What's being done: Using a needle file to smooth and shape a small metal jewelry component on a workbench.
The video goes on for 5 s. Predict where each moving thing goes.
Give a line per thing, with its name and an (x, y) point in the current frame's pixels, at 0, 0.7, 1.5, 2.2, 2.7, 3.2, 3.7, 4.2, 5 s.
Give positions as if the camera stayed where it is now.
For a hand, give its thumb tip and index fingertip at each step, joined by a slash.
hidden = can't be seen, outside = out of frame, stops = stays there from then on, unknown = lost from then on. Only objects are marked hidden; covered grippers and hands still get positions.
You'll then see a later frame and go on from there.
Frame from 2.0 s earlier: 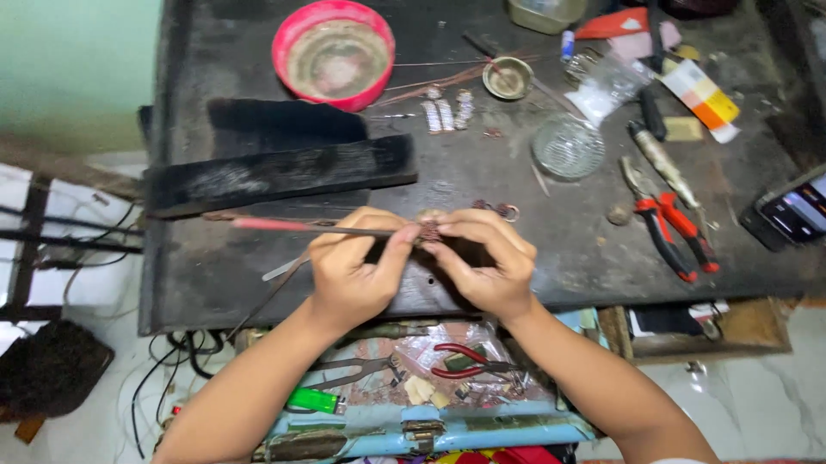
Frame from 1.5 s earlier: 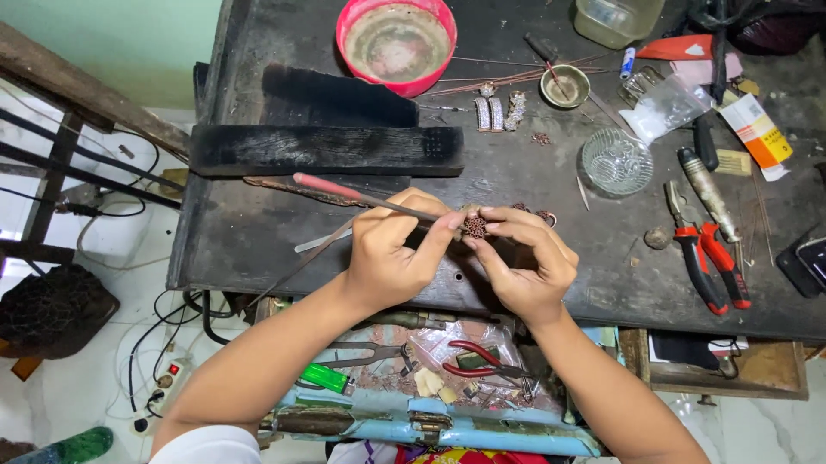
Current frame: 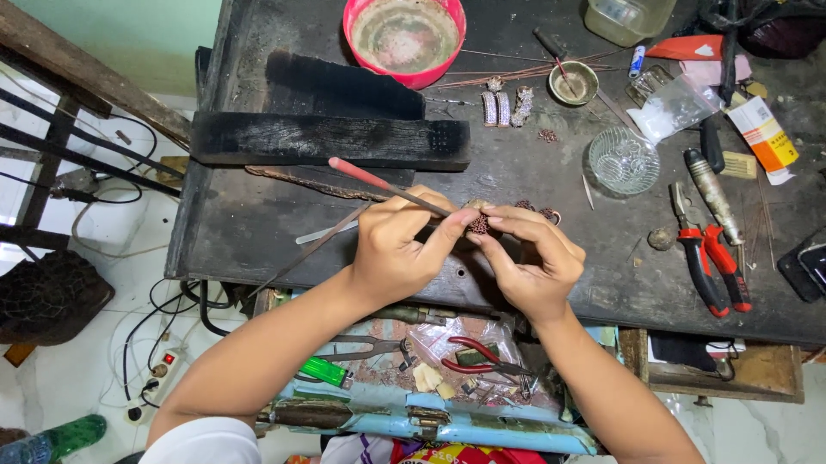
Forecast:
long red-handled file: (403, 195) (415, 208) (390, 290) (418, 341) (423, 347) (392, 299) (377, 206) (380, 219) (369, 242)
copper cluster ring: (479, 224) (477, 225) (502, 230) (505, 237) (501, 237) stops
left hand: (469, 207)/(458, 225) (476, 214)/(469, 229) (479, 243)/(481, 243) (501, 268)/(496, 269) (495, 269)/(495, 270) (486, 257)/(481, 255) (469, 225)/(462, 225) (479, 232)/(469, 234) (454, 222)/(453, 215)
right hand: (475, 228)/(489, 224) (475, 228)/(489, 225) (493, 239)/(514, 238) (496, 249)/(515, 248) (496, 245)/(506, 254) (496, 247)/(516, 244) (490, 249)/(513, 233) stops

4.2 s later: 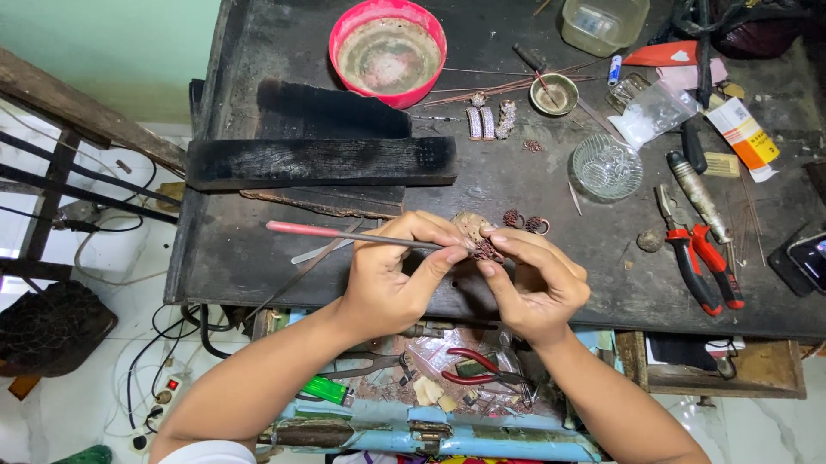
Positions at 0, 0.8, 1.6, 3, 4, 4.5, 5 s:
long red-handled file: (368, 237) (358, 260) (386, 310) (430, 288) (421, 287) (415, 274) (429, 264)
copper cluster ring: (487, 250) (484, 247) (484, 246) (489, 247) (501, 211) (487, 201) (491, 203)
left hand: (464, 246)/(455, 248) (439, 237)/(438, 230) (440, 242)/(455, 234) (478, 247)/(481, 240) (467, 243)/(464, 236) (457, 231)/(462, 219) (465, 226)/(470, 227)
right hand: (481, 259)/(497, 243) (481, 259)/(502, 244) (478, 262)/(505, 242) (504, 251)/(499, 240) (497, 229)/(513, 193) (488, 218)/(500, 180) (488, 219)/(501, 187)

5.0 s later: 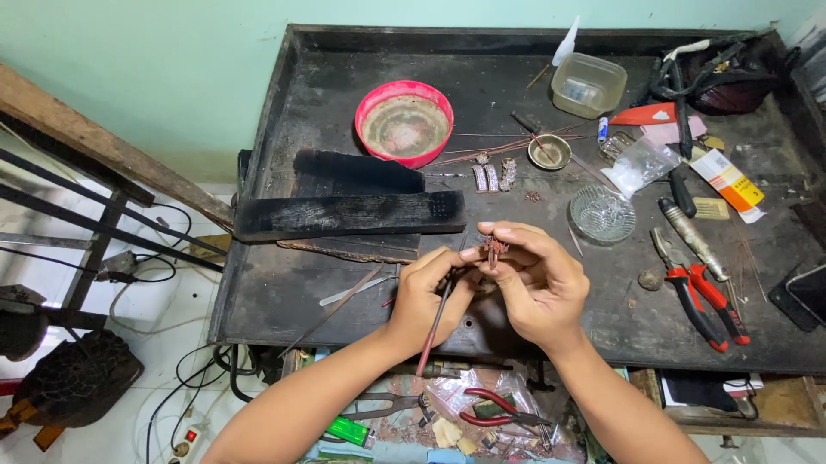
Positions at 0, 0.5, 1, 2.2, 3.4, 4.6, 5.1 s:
long red-handled file: (443, 302) (441, 305) (442, 303) (442, 303) (432, 329) (423, 329) (439, 301)
copper cluster ring: (493, 247) (495, 255) (496, 264) (503, 279) (490, 299) (486, 294) (536, 247)
left hand: (473, 267)/(477, 268) (470, 272)/(473, 272) (474, 268)/(478, 269) (477, 268)/(482, 265) (479, 305)/(480, 292) (462, 296)/(470, 286) (472, 267)/(479, 259)
right hand: (492, 261)/(501, 233) (494, 272)/(518, 231) (496, 279)/(509, 253) (499, 291)/(520, 272) (481, 311)/(501, 315) (482, 304)/(499, 291) (536, 254)/(534, 246)

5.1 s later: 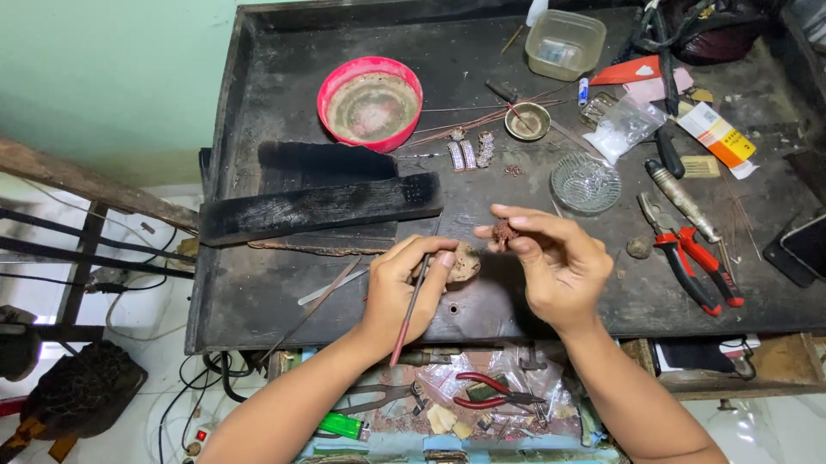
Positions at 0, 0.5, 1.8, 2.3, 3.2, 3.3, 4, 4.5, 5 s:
long red-handled file: (416, 294) (415, 294) (409, 301) (402, 304) (314, 229) (348, 240) (403, 296) (430, 297) (430, 297)
copper cluster ring: (503, 233) (493, 233) (471, 248) (450, 258) (295, 209) (283, 206) stops
copper cluster ring: hidden hidden hidden hidden (499, 240) (494, 230) (477, 230) (465, 238) (455, 251)
small thin needle file: (395, 273) (395, 273) (395, 273) (395, 273) (395, 273) (395, 273) (394, 273) (393, 273) (420, 288)
left hand: (448, 254)/(455, 246) (447, 253)/(456, 246) (452, 267)/(450, 255) (450, 267)/(446, 246) (304, 200)/(293, 181) (356, 208)/(359, 188) (400, 283)/(424, 247) (378, 286)/(372, 287) (391, 326)/(402, 307)
right hand: (511, 237)/(508, 228) (486, 257)/(509, 213) (466, 258)/(485, 230) (462, 254)/(472, 236) (505, 251)/(496, 231) (497, 239)/(491, 220) (482, 242)/(480, 212) (468, 251)/(466, 226) (464, 258)/(453, 243)

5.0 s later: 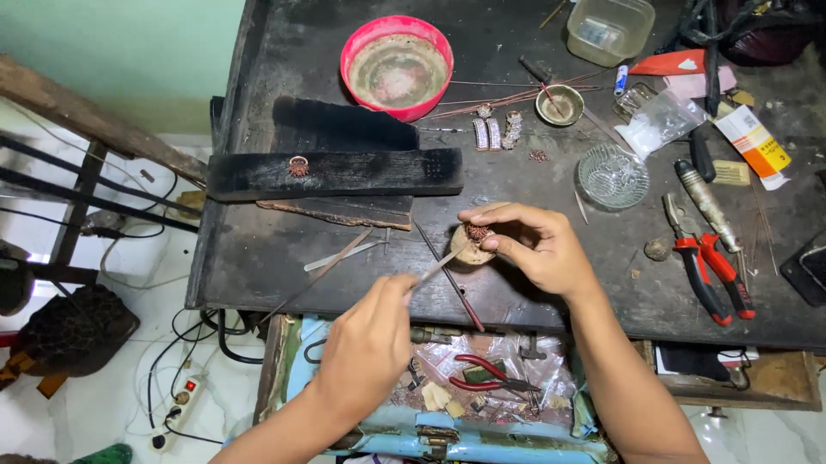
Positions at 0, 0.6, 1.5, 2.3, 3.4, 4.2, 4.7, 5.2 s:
small thin needle file: (436, 267) (453, 260) (459, 251) hidden (459, 256) stops
left hand: (402, 302)/(414, 284) (439, 297)/(449, 267) (436, 286)/(458, 262) (444, 272)/(459, 245) (440, 282)/(458, 263) stops

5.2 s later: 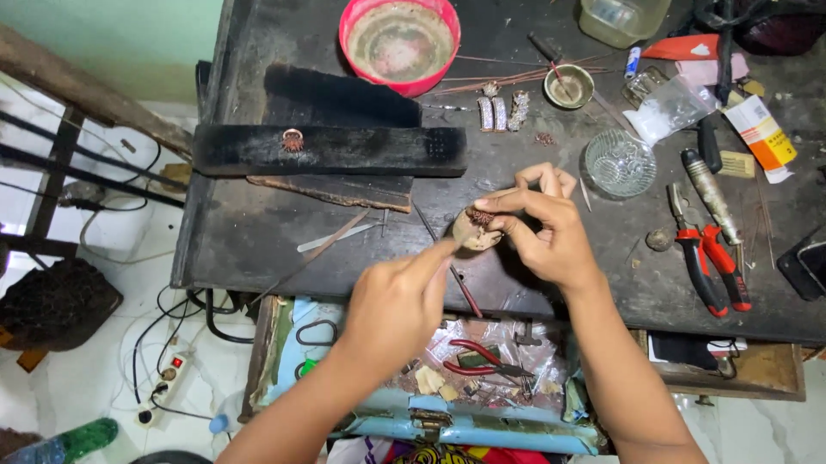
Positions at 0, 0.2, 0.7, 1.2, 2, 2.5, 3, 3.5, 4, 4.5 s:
left hand: (441, 267)/(458, 250) (438, 280)/(458, 261) (444, 246)/(463, 232) (439, 261)/(457, 244) (430, 270)/(447, 258) (449, 246)/(466, 236) (420, 275)/(441, 258) (443, 255)/(461, 241) stops

